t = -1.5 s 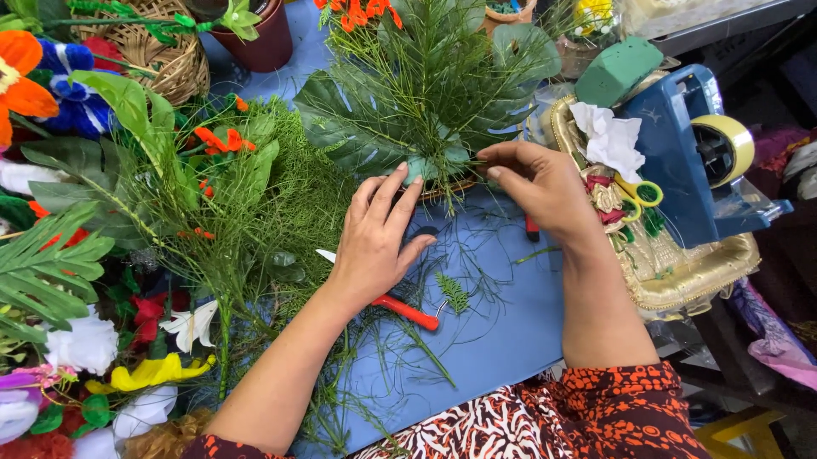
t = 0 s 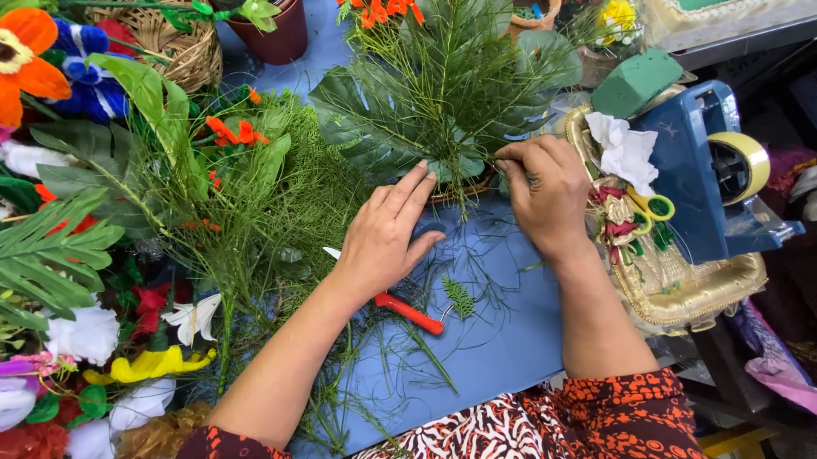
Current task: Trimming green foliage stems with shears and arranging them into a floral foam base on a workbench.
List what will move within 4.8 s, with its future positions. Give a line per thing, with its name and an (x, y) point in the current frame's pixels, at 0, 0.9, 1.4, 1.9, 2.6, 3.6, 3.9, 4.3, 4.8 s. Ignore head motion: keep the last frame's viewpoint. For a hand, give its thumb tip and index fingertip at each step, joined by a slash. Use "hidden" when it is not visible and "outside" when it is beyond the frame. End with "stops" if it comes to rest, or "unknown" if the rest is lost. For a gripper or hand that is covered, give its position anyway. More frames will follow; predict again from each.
left hand: (442, 235)/(434, 175) (440, 235)/(434, 177) (440, 236)/(434, 178) (430, 230)/(433, 180) (353, 270)/(349, 240) (212, 264)/(216, 267) (215, 262)/(220, 255) (236, 270)/(207, 241) (244, 281)/(207, 241)
right hand: (502, 155)/(501, 155) (486, 156)/(487, 156) (484, 157)/(485, 154) (558, 137)/(547, 135) (552, 201)/(538, 194) (399, 330)/(400, 309) (396, 339)/(387, 297) (395, 333)/(384, 259) (401, 313)/(390, 261)

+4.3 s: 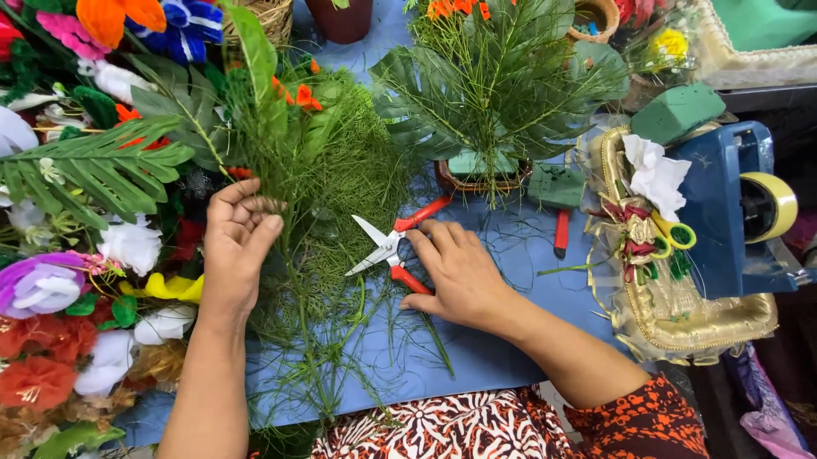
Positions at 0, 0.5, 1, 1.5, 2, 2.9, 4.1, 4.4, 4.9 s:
red-handled shears: (392, 247) (397, 248) (397, 248) (395, 235) (412, 224) (403, 225) (447, 208) (441, 228) (443, 251)
bunch of wispy green foliage: (283, 176) (285, 175) (305, 149) (307, 146) (335, 163) (279, 154) (286, 168) stops
left hand: (276, 215)/(255, 184) (281, 226)/(254, 184) (293, 202)/(275, 106) (283, 168)/(273, 91) (317, 206)/(306, 169) (284, 197)/(290, 178) (111, 169)/(112, 134) (212, 223)/(158, 137) (405, 253)/(389, 241)
right hand: (406, 307)/(409, 234) (416, 288)/(415, 237) (422, 286)/(412, 231) (416, 273)/(409, 216) (439, 260)/(423, 215) (424, 265)/(421, 216) (454, 236)/(436, 205) (450, 255)/(432, 219) (451, 277)/(428, 243)

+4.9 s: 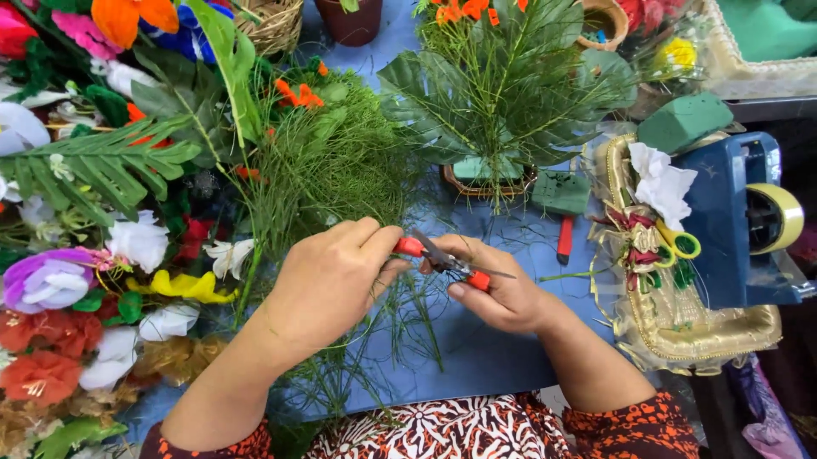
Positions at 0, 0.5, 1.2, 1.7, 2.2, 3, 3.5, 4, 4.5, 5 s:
red-handled shears: (443, 260) (466, 252) (474, 245) (473, 232) (431, 263) (369, 251) (356, 253) (347, 255) stops
bunch of wispy green foliage: (294, 172) (294, 172) (294, 172) (294, 172) (298, 191) (278, 158) (285, 150) (302, 146) (311, 156) (315, 159)
left hand: (405, 261)/(389, 249) (419, 245)/(408, 236) (277, 361)/(301, 224) (287, 258)/(255, 232) (293, 242)/(289, 232) (290, 200)/(295, 167) (306, 207)/(307, 168) (313, 211)/(321, 178) (315, 215)/(326, 192) (327, 221)/(338, 202)
right hand: (450, 286)/(428, 251) (456, 297)/(432, 222) (457, 280)/(430, 243) (447, 255)/(432, 236) (415, 284)/(416, 270) (365, 278)/(378, 247) (351, 286)/(372, 247) (337, 287)/(360, 245) stops

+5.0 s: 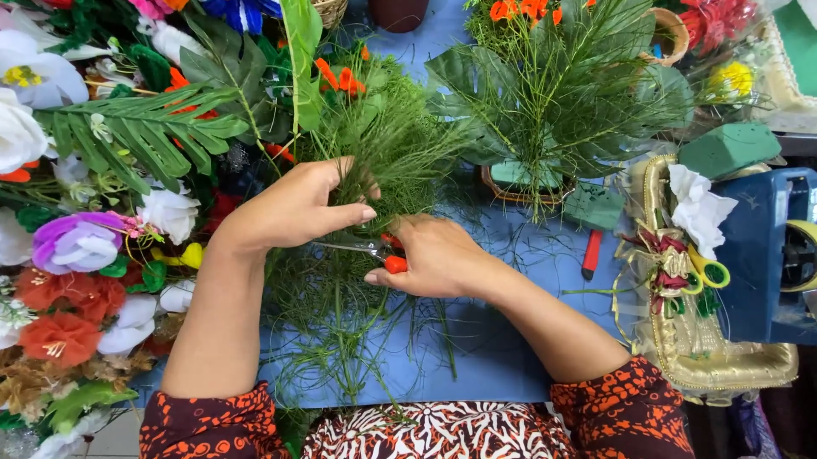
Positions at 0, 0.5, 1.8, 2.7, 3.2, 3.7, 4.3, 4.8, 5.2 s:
red-handled shears: (375, 250) (369, 252) (429, 227) (416, 229) (426, 224) (419, 221) stops
bunch of wispy green foliage: (377, 150) (354, 144) (273, 83) (364, 158) (372, 171) (383, 170) (392, 180) (386, 178) (385, 182)
left hand: (366, 212)/(378, 193) (343, 202)/(358, 199) (325, 147)/(332, 157) (357, 222)/(369, 220) (352, 232)/(375, 216) (358, 234)/(384, 208) (371, 225)/(383, 249) (368, 218)/(397, 220) (371, 217)/(385, 238)
right hand: (371, 277)/(391, 240) (369, 276)/(388, 248) (410, 255)/(427, 224) (401, 259)/(413, 220) (414, 252)/(423, 215) (405, 252)/(416, 216) stops

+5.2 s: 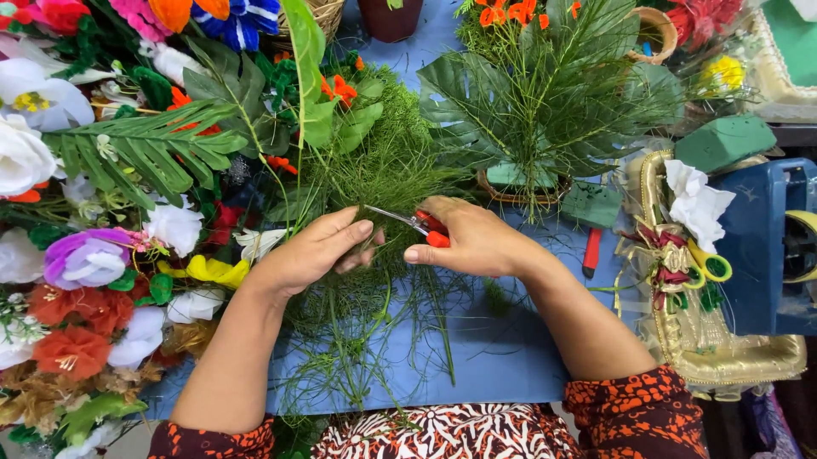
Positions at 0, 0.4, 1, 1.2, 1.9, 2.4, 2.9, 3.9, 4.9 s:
red-handled shears: (415, 223) (408, 228) (398, 230) (397, 230) (398, 231) (404, 233) (402, 226) (397, 240) (453, 198)
bunch of wispy green foliage: (379, 187) (374, 188) (366, 186) (365, 184) (368, 184) (369, 192) (364, 197) (301, 175) (297, 173)
left hand: (368, 222)/(383, 243) (370, 225)/(389, 239) (361, 220)/(364, 261) (355, 222)/(384, 228) (353, 217)/(372, 238) (358, 229)/(381, 247) (363, 232)/(377, 254) (310, 182)/(326, 188) (308, 179)/(321, 187)
right hand: (401, 253)/(417, 216) (395, 258)/(411, 225) (389, 257)/(407, 235) (389, 255)/(408, 239) (391, 259)/(410, 243) (397, 260)/(405, 232) (396, 250)/(412, 242) (419, 261)/(374, 264) (487, 223)/(405, 200)

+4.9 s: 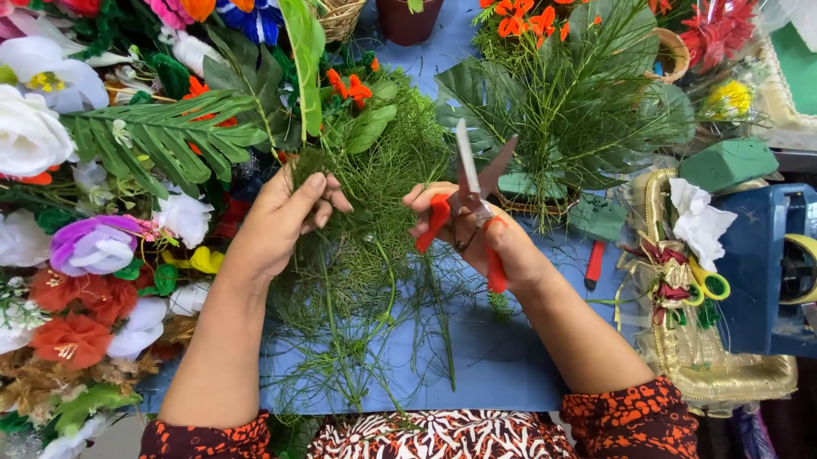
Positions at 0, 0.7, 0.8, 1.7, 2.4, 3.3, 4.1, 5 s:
red-handled shears: (470, 204) (418, 233) (419, 228) (411, 231) (413, 230) (415, 224) (404, 236) (408, 224)
bunch of wispy green foliage: (311, 170) (341, 188) (347, 198) (304, 179) (324, 188) (331, 193) (280, 166) (298, 165)
left hand: (322, 176)/(334, 185) (352, 201)/(362, 206) (369, 231)/(372, 215) (339, 202)/(334, 182) (356, 215)/(351, 195) (362, 218)/(357, 198) (293, 172)/(315, 167) (314, 170)/(330, 174)
right hand: (505, 230)/(419, 203) (414, 266)/(395, 232) (414, 263)/(394, 226) (404, 259)/(404, 233) (405, 254)/(405, 239) (402, 242)/(423, 250) (389, 268)/(409, 228) (395, 248)/(415, 237)

